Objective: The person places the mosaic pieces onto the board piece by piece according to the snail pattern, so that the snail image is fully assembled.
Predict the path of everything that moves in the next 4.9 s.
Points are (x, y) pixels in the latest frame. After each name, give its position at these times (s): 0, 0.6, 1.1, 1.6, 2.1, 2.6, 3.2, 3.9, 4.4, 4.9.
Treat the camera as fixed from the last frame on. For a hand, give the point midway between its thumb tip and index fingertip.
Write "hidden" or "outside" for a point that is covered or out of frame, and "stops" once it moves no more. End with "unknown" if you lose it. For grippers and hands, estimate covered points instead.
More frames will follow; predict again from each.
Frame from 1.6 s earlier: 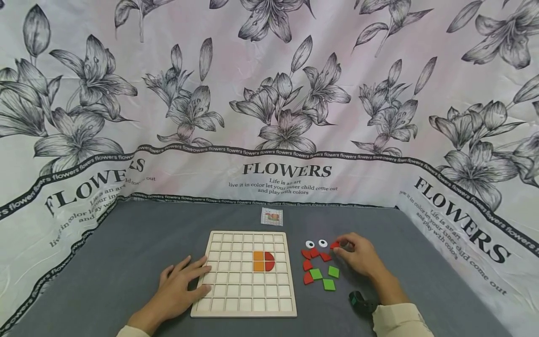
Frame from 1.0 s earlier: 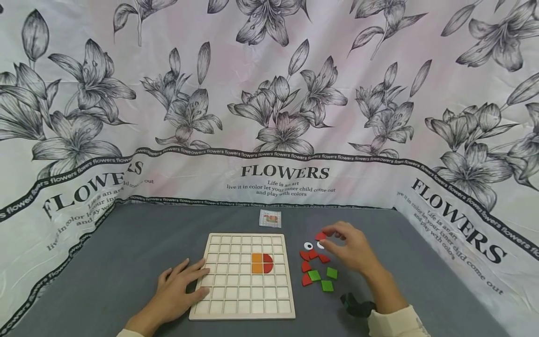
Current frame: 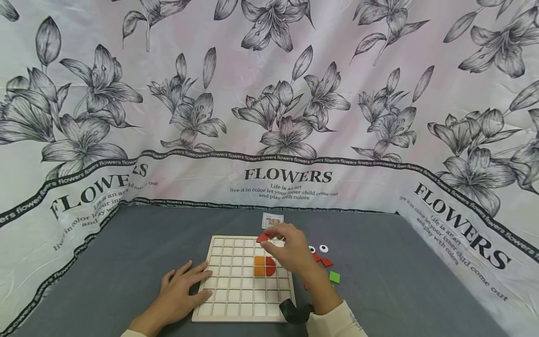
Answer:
red quarter-circle tile: (262, 239) (249, 247) (249, 256) stops
right hand: (266, 238) (254, 246) (254, 254) (253, 257) (253, 255) (267, 235) (306, 230) (328, 250) (329, 260) (329, 260)

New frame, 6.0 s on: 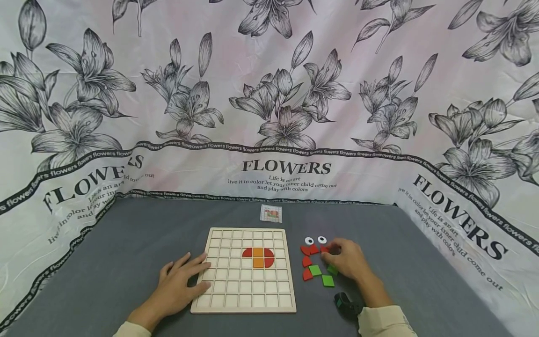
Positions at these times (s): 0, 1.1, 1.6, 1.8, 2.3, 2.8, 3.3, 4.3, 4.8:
red quarter-circle tile: (325, 250) (278, 240) (252, 244) (248, 247) (247, 257) (246, 260) stops
right hand: (328, 251) (282, 243) (258, 247) (254, 249) (252, 259) stops

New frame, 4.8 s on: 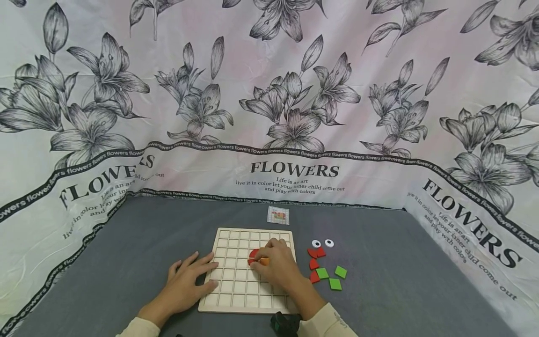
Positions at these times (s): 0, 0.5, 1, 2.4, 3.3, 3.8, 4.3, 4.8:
red quarter-circle tile: (314, 277) (314, 277) (314, 277) (314, 277) (313, 276) (313, 276) (302, 267) (279, 267)
right hand: (257, 263) (259, 261) (259, 262) (313, 250) (314, 277) (312, 277) (300, 268) (280, 269)

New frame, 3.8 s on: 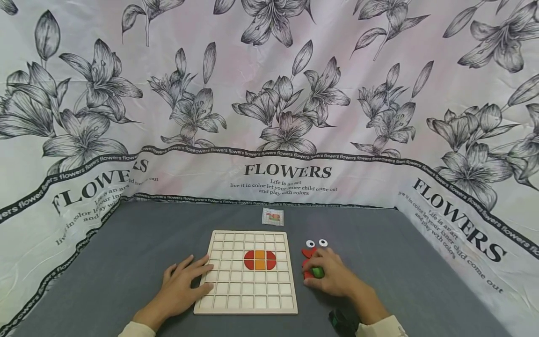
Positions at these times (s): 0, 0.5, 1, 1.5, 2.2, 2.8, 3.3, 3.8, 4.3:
red quarter-circle tile: (307, 275) (295, 267) (273, 267) (271, 273) stops
right hand: (306, 276) (294, 267) (274, 270) (272, 274) (279, 262) (303, 250) (317, 257) (319, 271) (317, 267)

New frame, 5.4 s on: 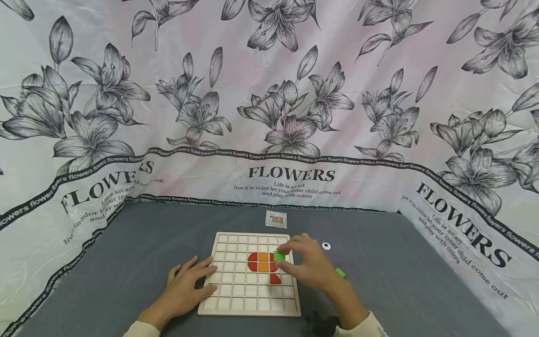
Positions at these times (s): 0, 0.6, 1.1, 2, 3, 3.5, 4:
green square tile: (280, 256) (265, 264) (263, 274) stops
right hand: (281, 257) (267, 263) (266, 275) (269, 267) (317, 257) (329, 264) (333, 280)

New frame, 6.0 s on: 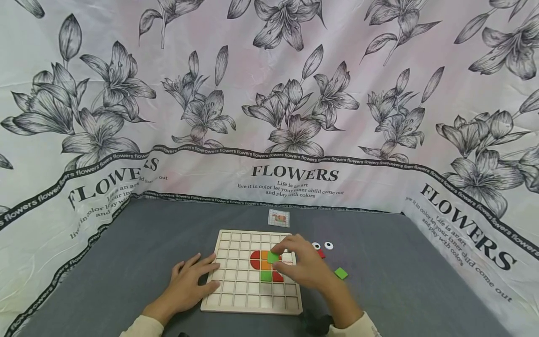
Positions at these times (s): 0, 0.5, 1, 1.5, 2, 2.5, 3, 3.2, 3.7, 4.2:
green square tile: (273, 257) (256, 267) (254, 274) stops
red quarter-circle tile: (313, 265) (313, 265) (313, 265) (313, 265) (313, 265) (313, 265) (313, 265) (313, 265) (309, 263) (301, 257)
right hand: (276, 259) (259, 268) (257, 273) (259, 269) (279, 253) (304, 249) (309, 256) (309, 259) (312, 261) (303, 257)

